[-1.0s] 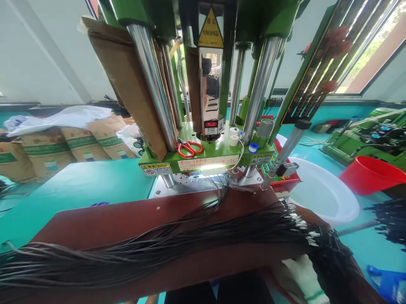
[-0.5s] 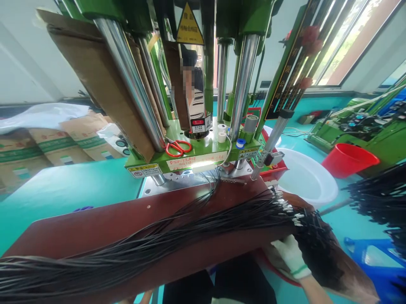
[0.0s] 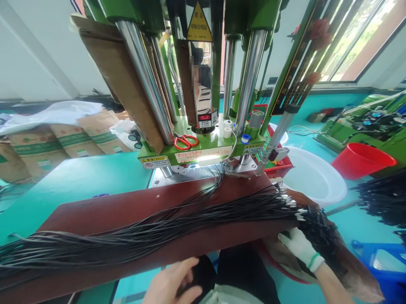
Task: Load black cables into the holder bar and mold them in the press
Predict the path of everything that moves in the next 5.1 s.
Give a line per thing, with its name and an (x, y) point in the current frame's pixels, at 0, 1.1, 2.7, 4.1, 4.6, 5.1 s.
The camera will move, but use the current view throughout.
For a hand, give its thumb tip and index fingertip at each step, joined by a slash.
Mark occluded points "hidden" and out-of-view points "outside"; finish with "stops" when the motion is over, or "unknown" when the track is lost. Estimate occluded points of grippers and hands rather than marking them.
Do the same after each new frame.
metal holder bar: (238, 176) (238, 176) (238, 176) (238, 176) (236, 182) (250, 197)
black cable bunch with bare metal plugs: hidden (233, 197) (262, 228) (246, 221) (228, 214) (244, 217)
left hand: (194, 287)/(196, 262) (228, 203)/(223, 200) (253, 257)/(250, 249) (255, 211)/(253, 218) (233, 206)/(234, 213) (253, 215)/(249, 218)
right hand: (280, 231)/(284, 227) (262, 240)/(245, 214) (265, 244)/(248, 237) (236, 204)/(226, 205) (242, 187)/(239, 182) (262, 207)/(256, 211)

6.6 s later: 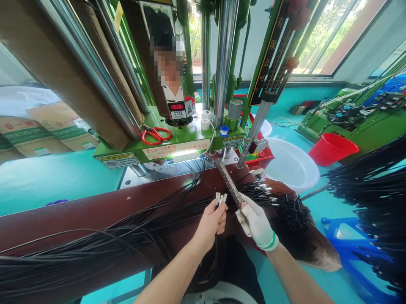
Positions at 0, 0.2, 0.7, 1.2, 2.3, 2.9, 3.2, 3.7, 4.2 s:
metal holder bar: (232, 188) (230, 186) (226, 191) (227, 190) (226, 190) (218, 196) (217, 199) (220, 193) (217, 198)
black cable bunch with bare metal plugs: (221, 213) (224, 213) (223, 216) (212, 213) (204, 217) (212, 219) (212, 221) (213, 217) (212, 220)
left hand: (227, 201)/(225, 209) (231, 205)/(228, 214) (229, 210)/(226, 218) (215, 196)/(213, 203) (201, 197)/(202, 203) (215, 202)/(211, 208) (215, 204)/(210, 210) (206, 196)/(208, 206) (209, 199)/(209, 209)
right hand: (243, 202)/(236, 194) (243, 202)/(235, 194) (239, 206)/(233, 195) (241, 204)/(234, 195) (240, 206)/(233, 196) (235, 209)/(228, 200) (234, 212)/(227, 201) (239, 208)/(232, 199) (236, 212)/(228, 200)

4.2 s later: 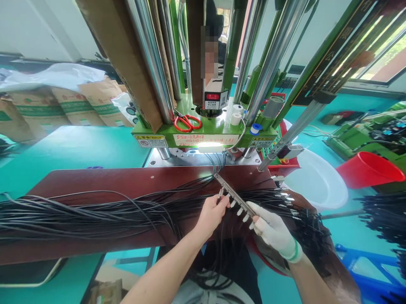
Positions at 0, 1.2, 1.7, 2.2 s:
metal holder bar: (237, 198) (236, 202) (282, 209) (309, 220)
black cable bunch with bare metal plugs: (228, 218) (228, 220) (261, 218) (278, 220)
left hand: (230, 196)/(227, 206) (223, 194)/(220, 206) (220, 167)/(223, 177) (284, 202)/(289, 205)
right hand: (255, 216)/(246, 202) (258, 220)/(246, 205) (293, 239)/(291, 221) (309, 257)/(310, 235)

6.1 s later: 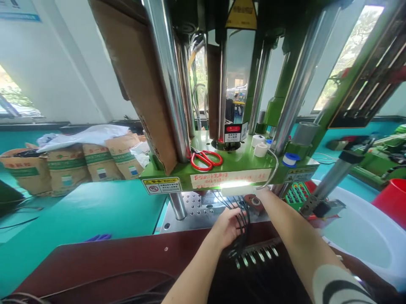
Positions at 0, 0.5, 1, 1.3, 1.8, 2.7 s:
metal holder bar: (255, 247) (255, 247) (255, 247) (255, 247) (255, 247) (249, 254)
metal holder bar: hidden hidden (227, 197) (233, 205) (250, 218) hidden
black cable bunch with molded plugs: (240, 215) (243, 216) (248, 228) (259, 277) (15, 255) (143, 216)
left hand: (240, 210)/(238, 205) (238, 205)/(242, 197) (257, 226)/(261, 227) (284, 286)/(286, 297) (67, 220)/(64, 227) (146, 206)/(141, 212)

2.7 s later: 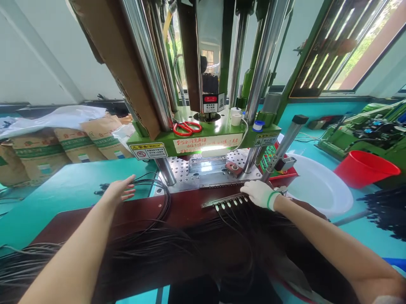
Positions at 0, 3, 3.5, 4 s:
black cable bunch with bare metal plugs: (233, 215) (215, 177) (217, 177) (220, 179)
black cable bunch with molded plugs: (136, 183) (128, 183) stops
left hand: (138, 176)/(134, 182) (197, 164)/(198, 164) (203, 164)/(203, 164) (208, 161)/(207, 160)

